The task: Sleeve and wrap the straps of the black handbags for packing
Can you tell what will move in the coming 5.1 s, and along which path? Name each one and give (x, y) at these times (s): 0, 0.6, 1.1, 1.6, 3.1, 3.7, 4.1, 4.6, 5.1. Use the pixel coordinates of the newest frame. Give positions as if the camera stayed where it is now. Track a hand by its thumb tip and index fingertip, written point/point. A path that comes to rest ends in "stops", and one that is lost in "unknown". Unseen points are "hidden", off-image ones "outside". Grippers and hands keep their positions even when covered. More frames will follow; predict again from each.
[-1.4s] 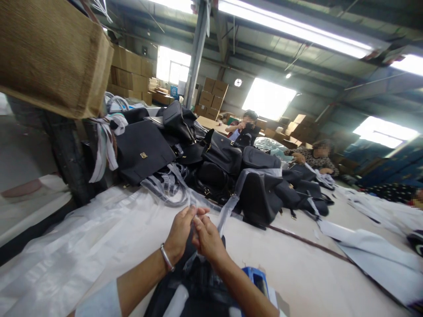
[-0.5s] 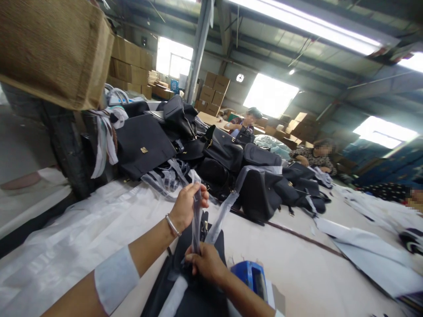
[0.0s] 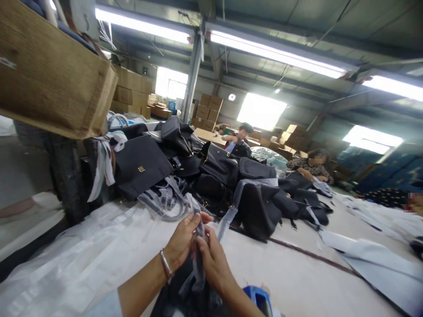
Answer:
clear plastic strap sleeve: (199, 242) (186, 241) (185, 247) (170, 239) (183, 241) (184, 241) (188, 241) (189, 226) (193, 221)
left hand: (201, 215)/(206, 219) (181, 213)/(181, 215) (185, 226)/(185, 228) (169, 200)/(171, 204) (176, 204)/(179, 211) (183, 207)/(184, 213) (190, 224)/(191, 224) (192, 205)/(197, 207) (197, 186)/(206, 190)
right hand: (202, 240)/(199, 230) (189, 251)/(190, 262) (188, 249)/(186, 256) (183, 284)/(186, 293) (188, 251)/(190, 264) (187, 245)/(188, 258) (189, 241)/(186, 246) (189, 236)/(187, 247) (196, 255)/(189, 256)

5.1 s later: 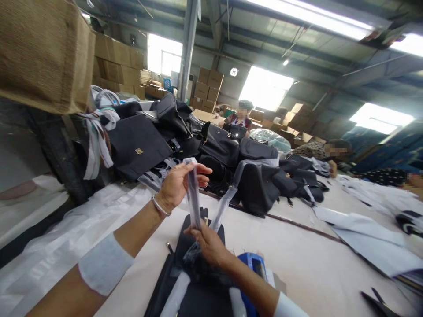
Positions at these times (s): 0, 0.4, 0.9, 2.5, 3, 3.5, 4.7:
clear plastic strap sleeve: (194, 199) (186, 217) (176, 244) hidden hidden hidden hidden
clear plastic strap sleeve: (223, 205) (223, 205) (223, 210) (209, 215) (207, 218) (205, 227) (192, 228)
left hand: (196, 164)/(206, 168) (187, 161)/(191, 163) unknown
right hand: (198, 228)/(192, 229) (198, 256)/(193, 246) (214, 216)/(216, 222) (209, 222)/(208, 231) (210, 223)/(206, 230) (206, 230)/(206, 242) (194, 245)/(201, 253)

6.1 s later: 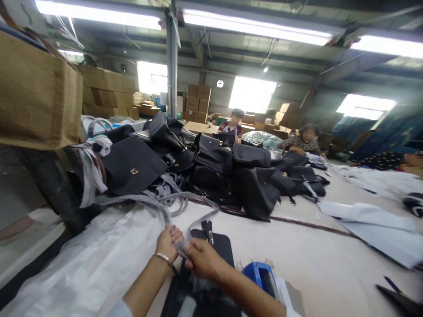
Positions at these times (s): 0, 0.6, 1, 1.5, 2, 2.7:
clear plastic strap sleeve: (181, 245) (187, 244) (189, 242) (190, 228) (203, 217) (189, 253)
left hand: (173, 215)/(178, 220) (176, 214)/(181, 223) (182, 215)/(184, 221) (196, 226)/(198, 225) (205, 204)/(207, 205) (187, 252)/(179, 259)
right hand: (182, 241)/(186, 251) (187, 250)/(189, 264) (187, 249)/(189, 257) (194, 233)/(191, 241) (203, 227)/(202, 237) (223, 243)/(227, 235)

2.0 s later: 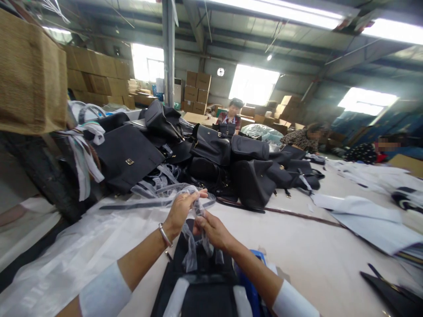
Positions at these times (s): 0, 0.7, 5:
black backpack with wrapped straps: (200, 280) (199, 275) outside
black backpack with gold zipper: (253, 184) (253, 184) (168, 304)
clear plastic strap sleeve: (198, 208) (332, 256) (332, 256)
left hand: (200, 195)/(202, 196) (182, 241)/(174, 247) unknown
right hand: (198, 217)/(197, 227) (217, 232)/(222, 225) (197, 308)/(196, 290)

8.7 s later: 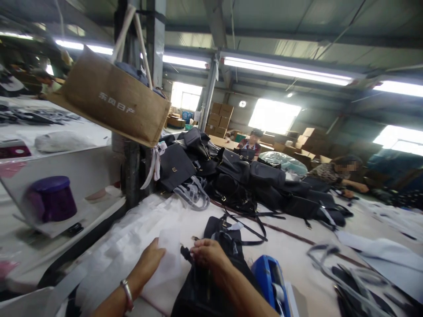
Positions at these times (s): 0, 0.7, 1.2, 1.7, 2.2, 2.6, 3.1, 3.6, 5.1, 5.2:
small white wrapping sheet: (165, 260) (150, 265) (167, 278) (194, 250) (204, 251) (211, 253) (212, 258) (216, 259) (211, 249) (211, 250)
left hand: (167, 249)/(173, 241) (149, 256)/(153, 251) (174, 269)/(179, 261) (203, 243)/(208, 239) (217, 258)/(226, 249) (215, 260)/(224, 260) (216, 257)/(221, 256) (222, 258)/(226, 255) (218, 249)/(218, 254) (218, 247)/(218, 253)
right hand: (190, 248)/(194, 250) (194, 277)/(194, 247) (191, 274)/(197, 253) (206, 250)/(207, 246) (218, 244)/(219, 234) (220, 234)/(217, 235) (224, 235)/(221, 239) (224, 238)/(222, 242) (221, 244)/(216, 242) (218, 244)/(216, 243)

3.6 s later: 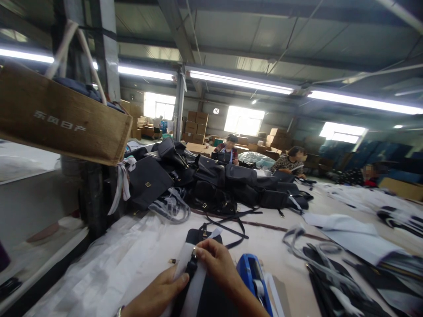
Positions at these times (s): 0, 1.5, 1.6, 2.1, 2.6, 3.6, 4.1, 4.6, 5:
small white wrapping sheet: (190, 275) (184, 264) (184, 266) (188, 266) (192, 261) (196, 263) (203, 266) (205, 279) (203, 277)
left hand: (193, 273)/(200, 266) (191, 263)/(194, 268) (190, 261)/(194, 266) (190, 264)/(198, 280) (197, 263)/(197, 281) (202, 258)/(200, 256) (201, 269)/(206, 271) (206, 269)/(203, 259) (213, 273)/(208, 274)
right hand: (198, 249)/(197, 254) (191, 258)/(189, 256) (189, 257)/(190, 256) (192, 260)/(202, 251) (198, 258)/(201, 253) (203, 255)/(202, 249) (211, 251)/(204, 252) (213, 261)/(208, 253) (232, 264)/(226, 255)

